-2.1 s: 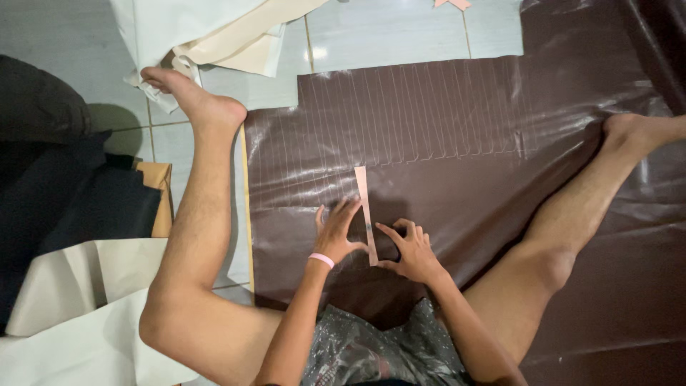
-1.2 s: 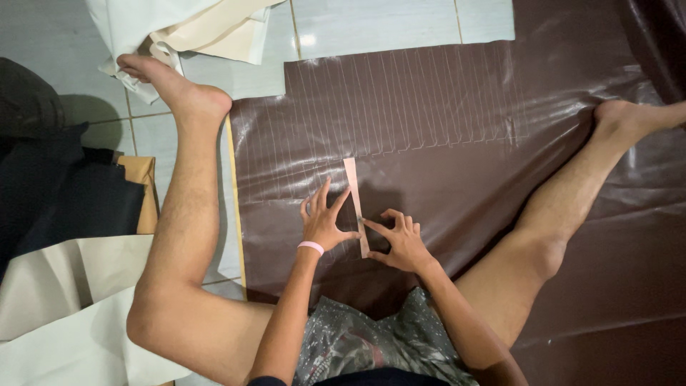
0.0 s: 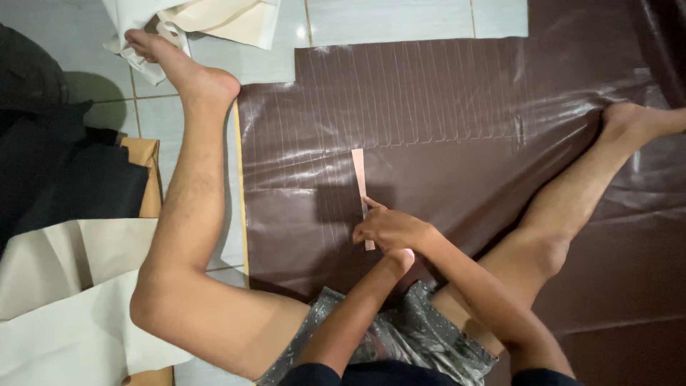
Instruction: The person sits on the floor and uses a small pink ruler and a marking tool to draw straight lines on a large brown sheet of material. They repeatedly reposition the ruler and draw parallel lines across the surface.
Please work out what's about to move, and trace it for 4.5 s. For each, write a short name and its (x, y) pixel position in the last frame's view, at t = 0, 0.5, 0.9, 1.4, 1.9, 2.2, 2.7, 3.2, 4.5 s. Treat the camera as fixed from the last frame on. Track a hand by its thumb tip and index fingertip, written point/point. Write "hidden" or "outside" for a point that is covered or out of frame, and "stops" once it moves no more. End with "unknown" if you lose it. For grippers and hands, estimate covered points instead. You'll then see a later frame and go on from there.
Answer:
pink ruler strip: (363, 198) (367, 200) (368, 205) (369, 203) (369, 205) (369, 202) (383, 201) stops
small dark marking tool: hidden hidden hidden (386, 246) (377, 215) (376, 212) hidden hidden hidden
left hand: (395, 230)/(385, 216) (389, 212)/(378, 193) (370, 237)/(364, 188) (374, 241)/(364, 188) (371, 243)/(365, 188) (370, 240)/(364, 189) (385, 235)/(373, 178) (382, 236)/(374, 179) (392, 218)/(395, 199)
right hand: (374, 240)/(362, 243) (379, 188)/(367, 182) (387, 175)/(378, 164) (400, 259)/(389, 253) (399, 224)/(384, 215) (396, 222)/(384, 213) (391, 249)/(390, 211) (389, 248)/(388, 211) (392, 190)/(386, 183)

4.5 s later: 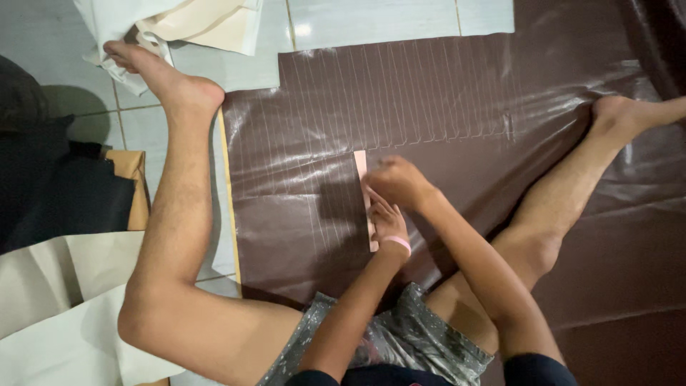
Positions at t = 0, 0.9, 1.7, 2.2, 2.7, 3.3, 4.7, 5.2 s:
pink ruler strip: (367, 202) (370, 203) (369, 202) (380, 200) (378, 199) (379, 199) (375, 186) (379, 196)
small dark marking tool: hidden (383, 252) hidden hidden hidden hidden (368, 146) (386, 191)
left hand: (378, 220)/(381, 201) (374, 244)/(364, 188) (379, 242)/(361, 183) (381, 237)/(369, 182) (382, 236)/(371, 179) (382, 237)/(372, 180) (395, 194)/(386, 182) (382, 234)/(373, 180)
right hand: (375, 192)/(369, 186) (401, 265)/(389, 258) (409, 211)/(403, 206) (389, 248)/(387, 208) (388, 250)/(385, 208) (387, 251)/(385, 207) (385, 151)/(373, 144) (401, 237)/(390, 211)

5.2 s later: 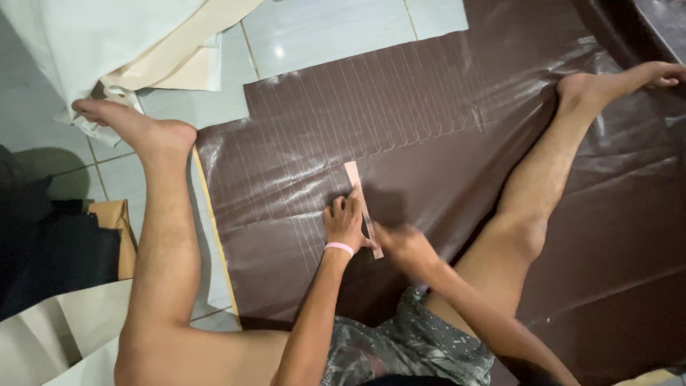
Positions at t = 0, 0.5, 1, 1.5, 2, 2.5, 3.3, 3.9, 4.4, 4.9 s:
pink ruler strip: (364, 210) (365, 210) (362, 219) (287, 269) (285, 275) (281, 269) (275, 267) (267, 264) stops
small dark marking tool: (369, 205) (392, 248) hidden hidden hidden hidden hidden hidden hidden hidden
left hand: (372, 248)/(357, 195) (375, 247)/(359, 201) (365, 243)/(362, 210) (291, 260)/(281, 257) (43, 172)/(67, 166) (73, 166)/(108, 179) outside (269, 301)/(256, 249) (269, 309)/(258, 248) (269, 312)/(258, 251)
right hand: (391, 248)/(376, 224) (407, 253)/(391, 246) (401, 231)/(392, 221) (355, 252)/(350, 241) (291, 318)/(286, 277) (286, 320)/(287, 278) (287, 319)/(282, 279) (279, 315)/(276, 274) stops

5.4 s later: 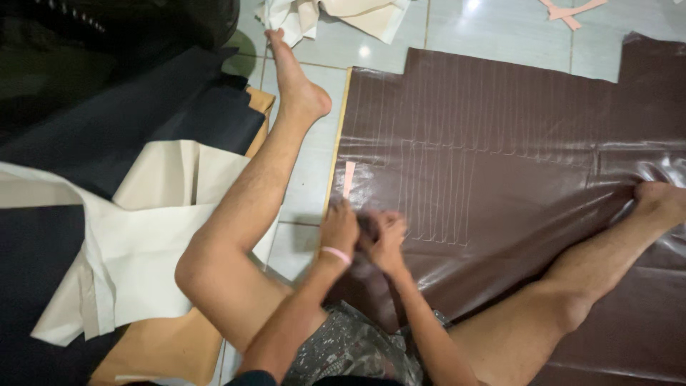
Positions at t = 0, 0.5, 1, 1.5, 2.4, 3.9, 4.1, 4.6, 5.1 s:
pink ruler strip: (347, 193) (343, 208) (349, 182) (343, 206) (345, 207) (361, 209) (361, 206) (357, 203) (355, 200)
small dark marking tool: hidden hidden (348, 159) (350, 173) (355, 199) hidden hidden hidden hidden
left hand: (344, 247)/(353, 201) (358, 223)/(361, 194) (356, 219)/(357, 207) (337, 246)/(344, 196) (338, 254)/(344, 192) (353, 248)/(362, 191) (350, 244)/(359, 190) (382, 233)/(384, 205) (381, 227)/(380, 209)
right hand: (359, 230)/(371, 208) (334, 246)/(327, 248) (359, 159)/(354, 155) (355, 273)/(341, 265) (368, 203)/(363, 199) (358, 257)/(366, 218) (360, 257)/(367, 218) (361, 231)/(353, 232) (361, 216)/(356, 217)

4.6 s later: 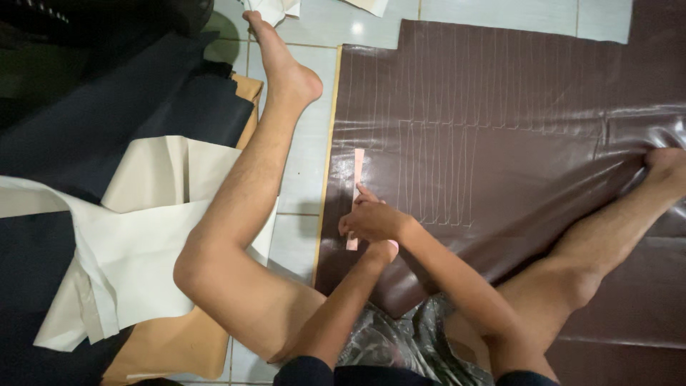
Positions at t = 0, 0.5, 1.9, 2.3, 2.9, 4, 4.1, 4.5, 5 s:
pink ruler strip: (356, 197) (354, 195) (365, 205) (374, 211) (375, 205) (368, 195) (368, 197) (369, 210) (379, 207)
left hand: (384, 227)/(383, 198) (382, 221)/(380, 202) (360, 245)/(362, 187) (371, 247)/(378, 191) (369, 240)/(374, 187) (397, 220)/(390, 207) (397, 223)/(391, 209) (393, 221)/(390, 208) (372, 250)/(373, 200)
right hand: (360, 226)/(352, 228) (358, 211)/(353, 212) (383, 194)/(377, 190) (386, 235)/(394, 205) (374, 257)/(381, 215) (376, 232)/(363, 221) (371, 230)/(365, 230) (379, 201)/(370, 200) (404, 198)/(395, 183)

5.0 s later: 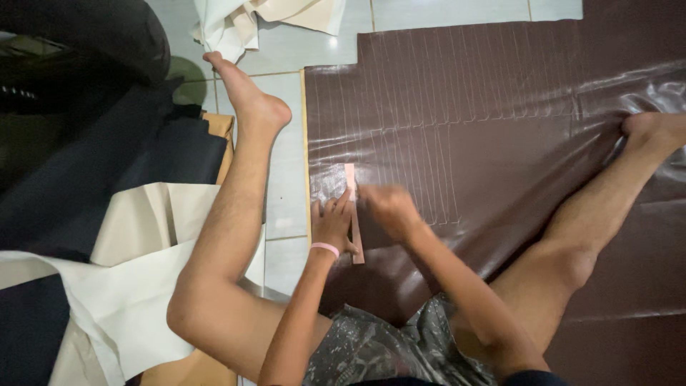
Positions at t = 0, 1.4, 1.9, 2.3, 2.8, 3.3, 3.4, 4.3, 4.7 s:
pink ruler strip: (354, 213) (370, 214) (371, 211) (372, 211) (364, 204) (369, 203) (369, 209) (379, 202) (379, 206)
left hand: (354, 256)/(347, 207) (373, 255)/(368, 201) (372, 247)/(366, 193) (373, 249)/(368, 193) (393, 246)/(393, 207) (386, 237)/(381, 212) (377, 240)/(384, 211) (382, 245)/(375, 197) (381, 247)/(373, 198)
right hand: (373, 201)/(363, 188) (390, 249)/(393, 223) (382, 263)/(379, 225) (380, 262)/(379, 225) (397, 195)/(390, 197) (374, 222)/(369, 221) (376, 199)/(368, 201) (411, 256)/(398, 251) (402, 197)/(393, 193)

